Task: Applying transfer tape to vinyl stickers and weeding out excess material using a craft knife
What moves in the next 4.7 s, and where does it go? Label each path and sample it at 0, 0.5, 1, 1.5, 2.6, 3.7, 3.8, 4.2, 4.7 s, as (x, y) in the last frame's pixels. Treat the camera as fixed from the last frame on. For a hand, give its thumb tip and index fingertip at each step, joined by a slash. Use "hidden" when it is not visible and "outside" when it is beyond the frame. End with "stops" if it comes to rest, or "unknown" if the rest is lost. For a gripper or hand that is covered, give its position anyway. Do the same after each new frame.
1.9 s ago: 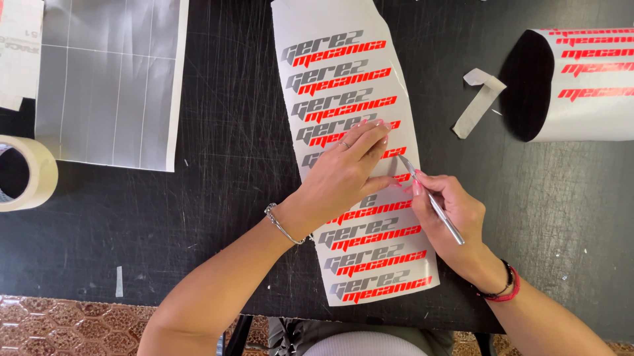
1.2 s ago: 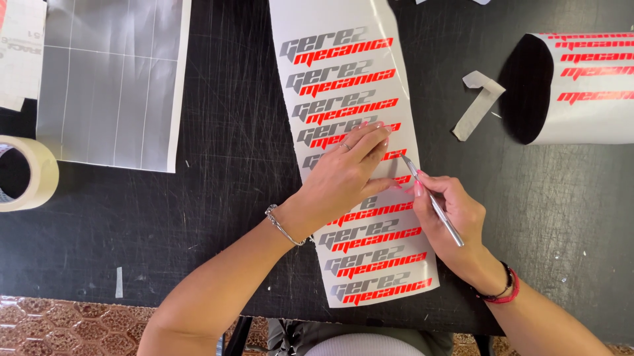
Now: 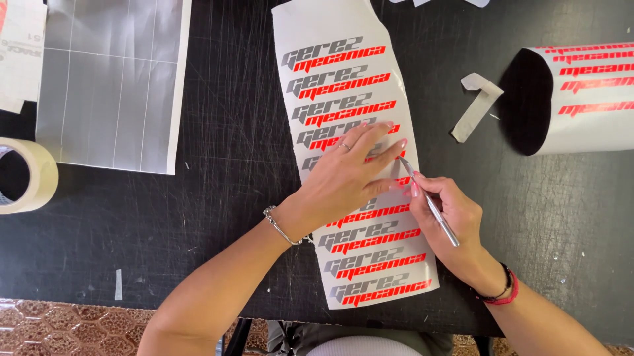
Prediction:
silver craft knife: (429, 202) (447, 212) (445, 205) (441, 203) (441, 205) (423, 204) (425, 202) (423, 202) (471, 196)
left hand: (398, 184)/(402, 144) (402, 185)/(406, 151) (389, 190)/(393, 139) (382, 184)/(390, 138) (360, 144)/(376, 114) (318, 109)/(305, 77) (317, 107)/(305, 80) (321, 110)/(310, 85) (278, 90)/(275, 76)
right hand: (414, 188)/(418, 183) (430, 191)/(431, 188) (434, 190)/(430, 181) (430, 189)/(427, 181) (428, 188)/(426, 177) (412, 190)/(413, 180) (412, 191)/(412, 181) (412, 191)/(412, 181) (452, 176)/(452, 169)

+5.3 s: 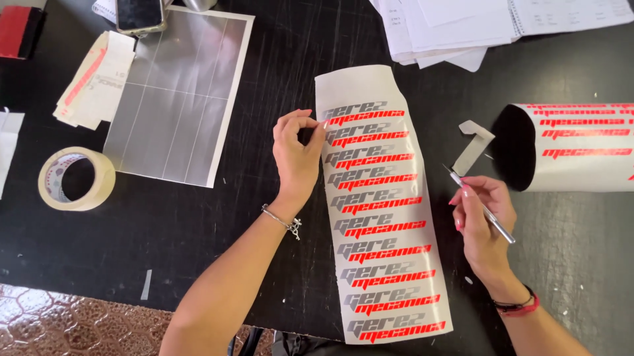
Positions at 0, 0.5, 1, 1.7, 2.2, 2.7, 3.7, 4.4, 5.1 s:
silver craft knife: (480, 205) (476, 201) (470, 199) (477, 200) (476, 201) (476, 198) (474, 201) (421, 327) (505, 264)
long sheet of gray and red 'gerez mecanica' stickers: (377, 203) (377, 203) (377, 203) (377, 203) (377, 203) (377, 203) (377, 203) (382, 204) (407, 188)
long sheet with one column of gray 'gerez' lettering: hidden outside outside outside outside outside outside (6, 143) (6, 143)
left hand: (323, 128)/(318, 130) (318, 127)/(318, 126) outside outside outside outside outside outside unknown
right hand: (466, 188)/(465, 186) (459, 184)/(459, 182) (453, 183)/(455, 181) (462, 186)/(463, 183) (459, 184)/(461, 183) (460, 184)/(462, 182) (461, 186)/(460, 184) outside/(394, 306) (467, 241)/(452, 246)

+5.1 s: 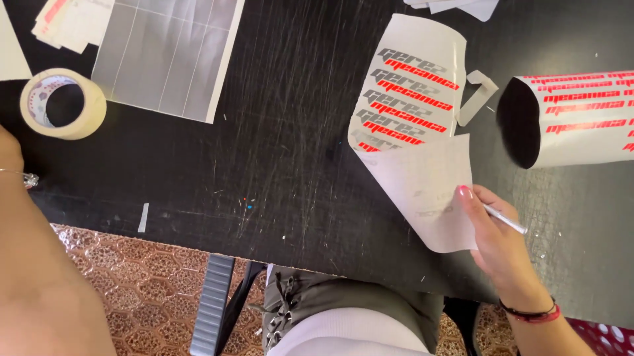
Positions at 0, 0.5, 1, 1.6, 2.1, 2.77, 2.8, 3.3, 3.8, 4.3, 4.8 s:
silver craft knife: (495, 213) (388, 261) (390, 246) (391, 245) (391, 243) (404, 227) (403, 228) (388, 235) (381, 240) (499, 132) (458, 138)
long sheet of gray and red 'gerez mecanica' stickers: (408, 138) (391, 153) (375, 141) stops
wide sheet with two columns of gray 'gere' lettering: hidden outside outside outside outside outside outside outside outside (309, 66) (344, 139)
long sheet with one column of gray 'gerez' lettering: (8, 44) outside outside outside stops
right hand: (462, 192)/(446, 198) (377, 273)/(364, 258) (387, 263)/(366, 249) (383, 273)/(366, 246) (379, 282)/(366, 246) (383, 260)/(381, 238) (383, 261)/(380, 238) (371, 283)/(365, 244) (368, 293)/(356, 243) (463, 115)/(445, 100) (421, 145)/(448, 122)

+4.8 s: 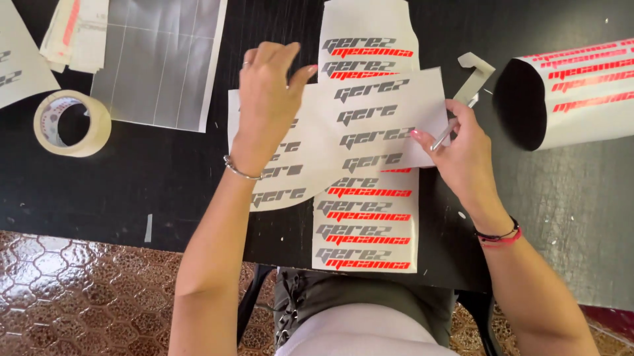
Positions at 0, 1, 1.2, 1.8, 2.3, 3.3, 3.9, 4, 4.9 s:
silver craft knife: (455, 123) (457, 178) (428, 182) (412, 175) (411, 170) (411, 172) (428, 175) (435, 179) (438, 177)
wide sheet with two columns of gray 'gere' lettering: (335, 133) (313, 128) stops
left hand: (321, 77)/(303, 55) (394, 155)/(383, 110) (357, 114)/(371, 85) (387, 155)/(381, 126) (387, 153)/(381, 123) (392, 162)/(394, 120) (201, 39)/(189, 62) (147, 57)/(145, 54) (225, 145)/(197, 128)
right hand: (416, 134)/(444, 106) (450, 174)/(450, 166) (424, 177)/(418, 164) (407, 169)/(407, 160) (408, 167)/(404, 158) (405, 168)/(400, 161) (421, 168)/(421, 159) (429, 169)/(431, 161) (426, 167)/(426, 144)

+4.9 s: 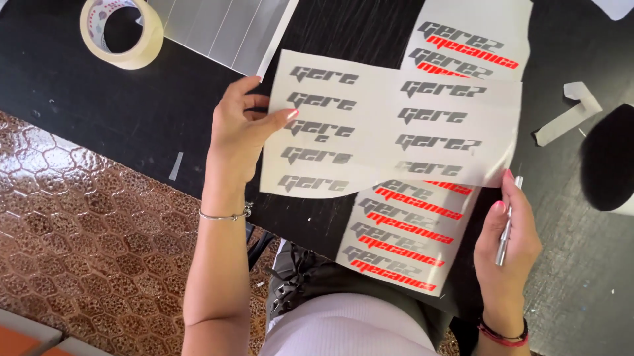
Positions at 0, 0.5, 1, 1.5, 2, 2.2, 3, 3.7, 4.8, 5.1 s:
silver craft knife: (509, 220) (527, 228) (531, 233) (528, 241) (540, 216) (540, 214) (539, 224) (530, 214) stops
wide sheet with two columns of gray 'gere' lettering: (388, 127) (397, 95) (122, 44) outside outside outside outside outside outside outside
left hand: (291, 111)/(262, 81) (264, 94)/(262, 83) (147, 95)/(145, 86) (20, 162)/(33, 127) (15, 142)/(83, 137) (53, 142)/(88, 135) outside outside outside outside
right hand: (502, 205)/(508, 179) (514, 211)/(529, 186) (519, 215)/(532, 192) (515, 220)/(532, 199) (518, 211)/(536, 193) (518, 209)/(535, 191) (516, 219)/(534, 197) (501, 217)/(521, 198) stops

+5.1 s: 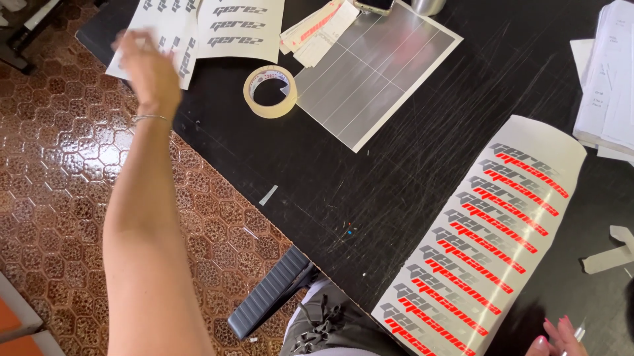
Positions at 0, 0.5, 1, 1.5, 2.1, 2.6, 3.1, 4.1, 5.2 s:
silver craft knife: (575, 340) (571, 350) (572, 343) (569, 351) (562, 353) (537, 345) (498, 337) (500, 331) (516, 160)
long sheet with one column of gray 'gerez' lettering: (238, 17) (200, 7) (166, 10) (345, 114) (344, 151) (400, 182) (394, 195) (413, 176) (408, 180)
left hand: (166, 57)/(138, 38) (204, 38)/(209, 13) outside (327, 175)/(338, 151) (387, 244)/(395, 225) (366, 310)/(388, 289) (322, 249)/(324, 236) (357, 295)/(356, 267) (448, 161)/(452, 133)
right hand: (545, 339)/(565, 324) (547, 339)/(567, 323) (544, 337)/(565, 320) (546, 339)/(566, 324) (542, 341)/(547, 317) (519, 324)/(516, 301) (475, 342)/(478, 304) (470, 333)/(482, 299) (499, 152)/(503, 143)

